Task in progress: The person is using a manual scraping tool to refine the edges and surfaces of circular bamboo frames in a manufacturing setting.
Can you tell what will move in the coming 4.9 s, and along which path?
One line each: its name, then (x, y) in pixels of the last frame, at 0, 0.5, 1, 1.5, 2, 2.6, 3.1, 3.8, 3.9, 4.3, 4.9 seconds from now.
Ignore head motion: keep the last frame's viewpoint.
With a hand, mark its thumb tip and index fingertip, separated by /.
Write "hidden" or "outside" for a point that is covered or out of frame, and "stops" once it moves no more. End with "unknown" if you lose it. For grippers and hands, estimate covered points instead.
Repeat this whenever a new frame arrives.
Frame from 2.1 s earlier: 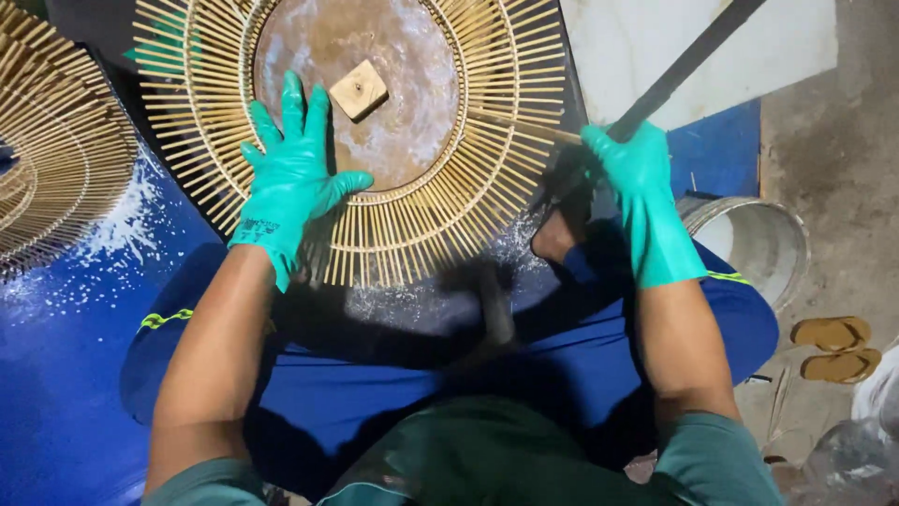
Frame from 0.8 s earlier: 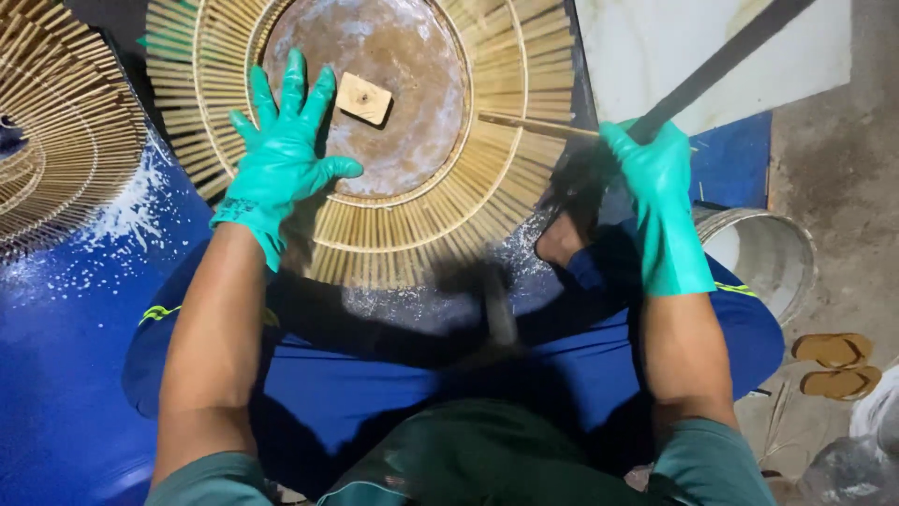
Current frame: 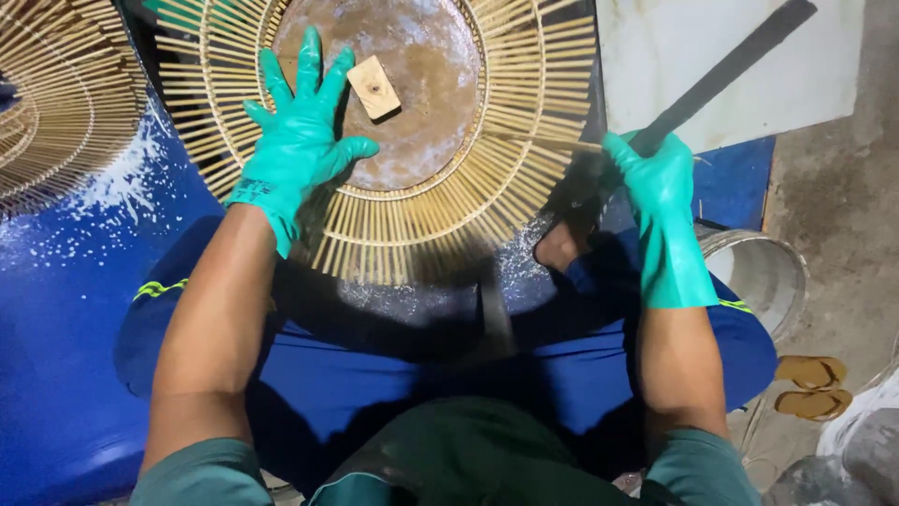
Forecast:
circular bamboo spoke frame: (374, 82) (372, 82) (368, 82) (358, 74) (358, 80) (361, 81) (364, 54) (366, 52) (367, 55) (368, 53) (384, 48)
round turntable with wooden centre block: (374, 89) (367, 88) (366, 91) (360, 83) (352, 86) (361, 83) (363, 61) (365, 61) (368, 64) (371, 58) (381, 54)
long dark metal scraping blade: (684, 108) (700, 100) (665, 133) (541, 335) (535, 303) (585, 265) (677, 78) (642, 106) (662, 98) (639, 101) (649, 109)
thin bamboo stick: (593, 148) (607, 127) (613, 150) (589, 276) (576, 260) (592, 262) (595, 117) (582, 123) (597, 117) (585, 124) (596, 120)
left hand: (374, 159)/(346, 56) (388, 162)/(343, 52) (386, 164)/(345, 55) (389, 151)/(324, 44) (387, 156)/(330, 51) (371, 149)/(343, 41) (382, 162)/(319, 62) (370, 163)/(320, 59) (363, 162)/(328, 57) (381, 164)/(334, 60) (394, 171)/(351, 58)
right hand: (610, 140)/(619, 144) (629, 121)/(639, 127) (636, 135)/(635, 133) (534, 283)/(497, 274) (545, 278)/(509, 251) (579, 245)/(545, 242) (617, 117)/(652, 124) (602, 125)/(618, 129) (615, 118)/(627, 127) (601, 122)/(615, 131) (620, 119)/(634, 125)

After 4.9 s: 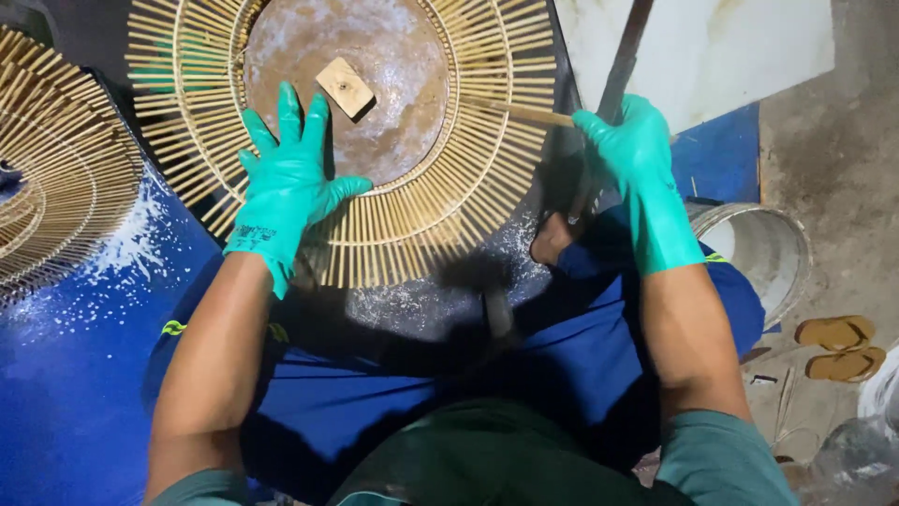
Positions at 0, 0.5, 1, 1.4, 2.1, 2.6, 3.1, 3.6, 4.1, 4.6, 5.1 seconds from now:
round turntable with wooden centre block: (344, 87) (346, 90) (348, 77) (336, 74) (340, 74) (356, 83) (365, 84) (351, 99) stops
long dark metal scraping blade: (611, 101) (618, 101) (616, 89) (608, 271) (550, 269) (694, 100) (646, 99) (641, 88) (651, 85) (649, 78) (640, 79)
thin bamboo stick: (562, 119) (566, 120) (568, 110) (469, 220) (484, 236) (609, 124) (570, 128) (568, 117) (570, 115) (569, 113) (564, 121)
left hand: (371, 194)/(317, 94) (354, 193)/(316, 93) (359, 187)/(319, 99) (351, 172)/(307, 98) (343, 180)/(310, 101) (342, 194)/(283, 109) (332, 185)/(289, 91) (338, 185)/(270, 103) (325, 181)/(270, 84) (349, 185)/(265, 91) (344, 179)/(268, 81)
right hand: (584, 116)/(599, 119) (584, 118)/(595, 128) (584, 118)/(596, 122) (530, 209)/(531, 196) (474, 240)/(476, 224) (621, 117)/(626, 115) (586, 122)/(591, 130) (583, 112)/(591, 113) (590, 110)/(595, 116) (587, 106)/(595, 107) (582, 113)/(592, 114)

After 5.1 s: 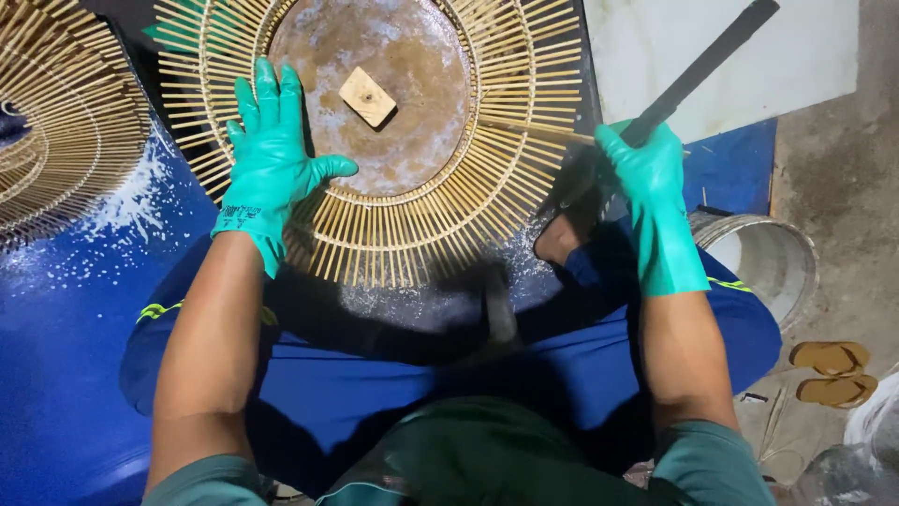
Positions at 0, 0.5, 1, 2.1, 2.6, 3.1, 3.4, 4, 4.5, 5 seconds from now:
circular bamboo spoke frame: (368, 90) (370, 94) (367, 89) (337, 93) (340, 77) (337, 87) (346, 93) (346, 103) (322, 89) (371, 67)
round turntable with wooden centre block: (368, 97) (367, 101) (361, 102) (328, 106) (332, 90) (333, 99) (339, 109) (339, 120) (372, 92) (372, 92)
long dark metal scraping blade: (666, 105) (683, 99) (655, 127) (535, 251) (532, 238) (528, 265) (524, 257) (516, 249) outside (725, 278)
thin bamboo stick: (583, 138) (596, 126) (604, 162) hidden hidden hidden hidden hidden hidden (698, 238)
left hand: (352, 175)/(282, 66) (359, 174)/(308, 75) (363, 168)/(303, 64) (352, 175)/(299, 67) (358, 172)/(313, 66) (358, 170)/(311, 66) (366, 172)/(314, 67) (365, 175)/(325, 70) (412, 273)/(380, 191) (395, 250)/(423, 206)
right hand: (602, 132)/(612, 134) (613, 122)/(625, 124) (625, 136)/(637, 126) (533, 232)/(530, 200) (536, 220)/(530, 196) (520, 255)/(523, 219) (522, 238)/(520, 208) (510, 242)/(506, 207) outside (733, 266)/(756, 272)

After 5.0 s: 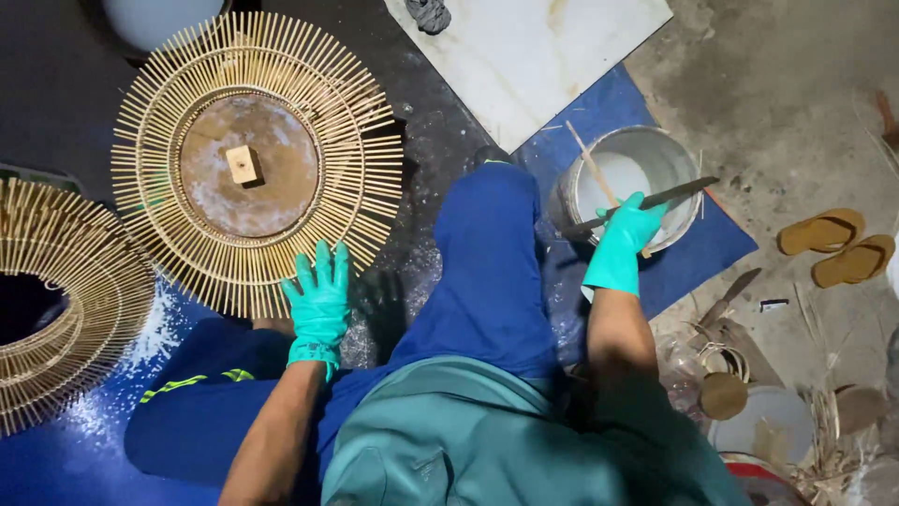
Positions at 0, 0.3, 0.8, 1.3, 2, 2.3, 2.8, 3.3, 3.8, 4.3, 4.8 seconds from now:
circular bamboo spoke frame: (254, 164) (245, 160) (116, 145) outside (235, 171) (256, 166) (239, 184) (243, 189) (251, 175) (246, 187) (246, 187)
long dark metal scraping blade: (641, 207) (644, 207) (702, 182) (498, 66) (389, 112) (388, 110) (366, 114) (367, 135) (389, 134) (333, 174) (344, 177)
thin bamboo stick: (604, 186) (591, 179) (638, 236) stops
left hand: (333, 290)/(338, 247) (301, 264)/(303, 223) (20, 198)/(10, 172) outside (157, 280)/(149, 270) (189, 273)/(185, 265) (259, 243)/(184, 218) (251, 248)/(175, 234) (203, 264)/(141, 286) (291, 246)/(218, 219) (291, 249)/(220, 219)
right hand: (637, 193)/(665, 190) (643, 196)/(662, 191) (718, 171)/(718, 149) (472, 62)/(468, 42) (384, 121)/(390, 120) (384, 118)/(394, 118) (378, 124)/(386, 96) (376, 149)/(394, 87) (394, 145)/(412, 113) (344, 174)/(335, 139) (352, 179)/(354, 145)

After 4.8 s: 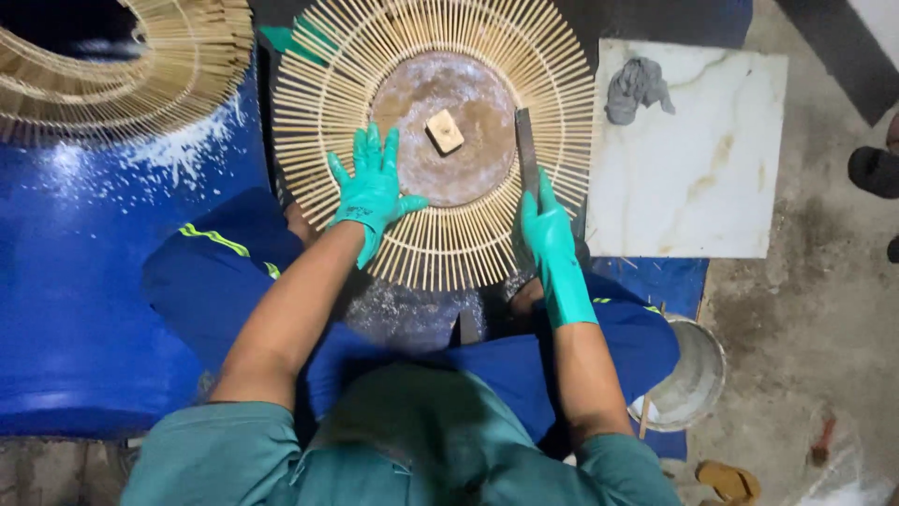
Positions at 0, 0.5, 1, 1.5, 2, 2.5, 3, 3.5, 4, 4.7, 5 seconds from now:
circular bamboo spoke frame: (437, 128) (436, 131) (461, 116) (450, 114) (450, 125) (452, 131) (455, 126) (445, 118) (454, 123) (447, 128) (445, 118)
long dark metal scraping blade: (531, 194) (525, 201) (809, 333) (692, 362) (704, 363) stops
left hand: (427, 207)/(389, 133) (428, 206)/(390, 133) (463, 201)/(430, 129) (452, 199)/(413, 128) (457, 207)/(415, 132) (460, 212)/(419, 134) (459, 208)/(419, 131) (464, 201)/(419, 130) (462, 195)/(495, 144) (456, 221)/(482, 147) (423, 143)/(417, 65)
right hand: (527, 195)/(546, 168) (519, 199)/(539, 173) (804, 311)/(799, 302) (687, 354)/(692, 366) (518, 199)/(548, 153) (490, 199)/(532, 141) (491, 199)/(532, 146) (530, 236)/(537, 234) (512, 242)/(506, 237) stops

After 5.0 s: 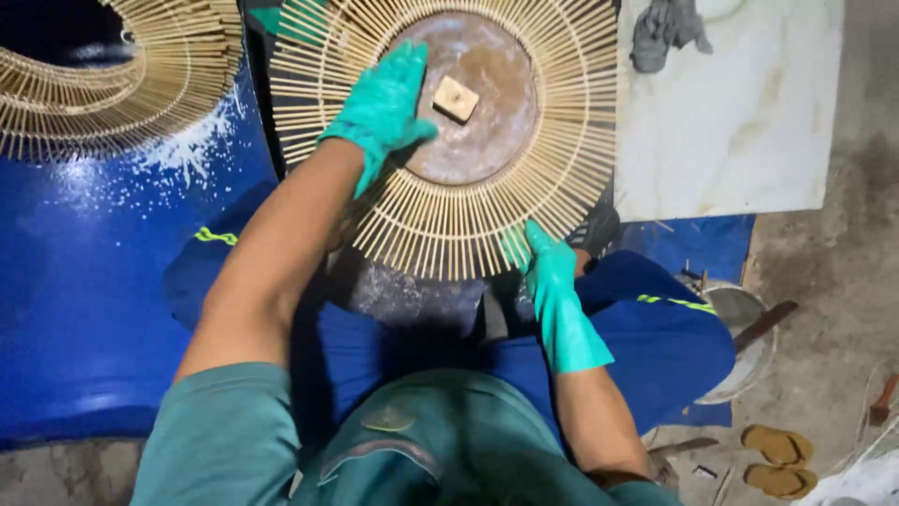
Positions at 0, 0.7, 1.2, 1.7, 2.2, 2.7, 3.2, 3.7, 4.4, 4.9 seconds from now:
circular bamboo spoke frame: (451, 98) (452, 82) (463, 88) (457, 79) (455, 96) (457, 105) (466, 105) (497, 52) (475, 62) (473, 78)
round turntable with wooden centre block: (455, 100) (455, 84) (464, 86) (464, 79) (461, 99) (464, 106) (468, 105) (499, 57) (482, 66) (480, 79)
long dark metal scraping blade: (744, 336) (744, 336) (744, 336) (744, 336) (744, 336) (744, 336) (744, 336) (781, 350) (776, 343) outside
left hand: (429, 128)/(416, 43) (432, 141)/(401, 40) (411, 168)/(405, 64) (428, 112)/outside (433, 191)/(386, 98) (437, 192)/(395, 113) (425, 180)/(412, 96) (482, 150)/(459, 72) (475, 155)/(442, 80) (487, 158)/(445, 87)
right hand: (529, 227)/(527, 218) (541, 179)/(566, 165) (525, 154)/(551, 69) (508, 145)/(544, 63) (514, 163)/(534, 70) (516, 153)/(537, 73) (542, 173)/(562, 118) (742, 334)/(796, 345) (773, 345)/(806, 352) (894, 387)/outside

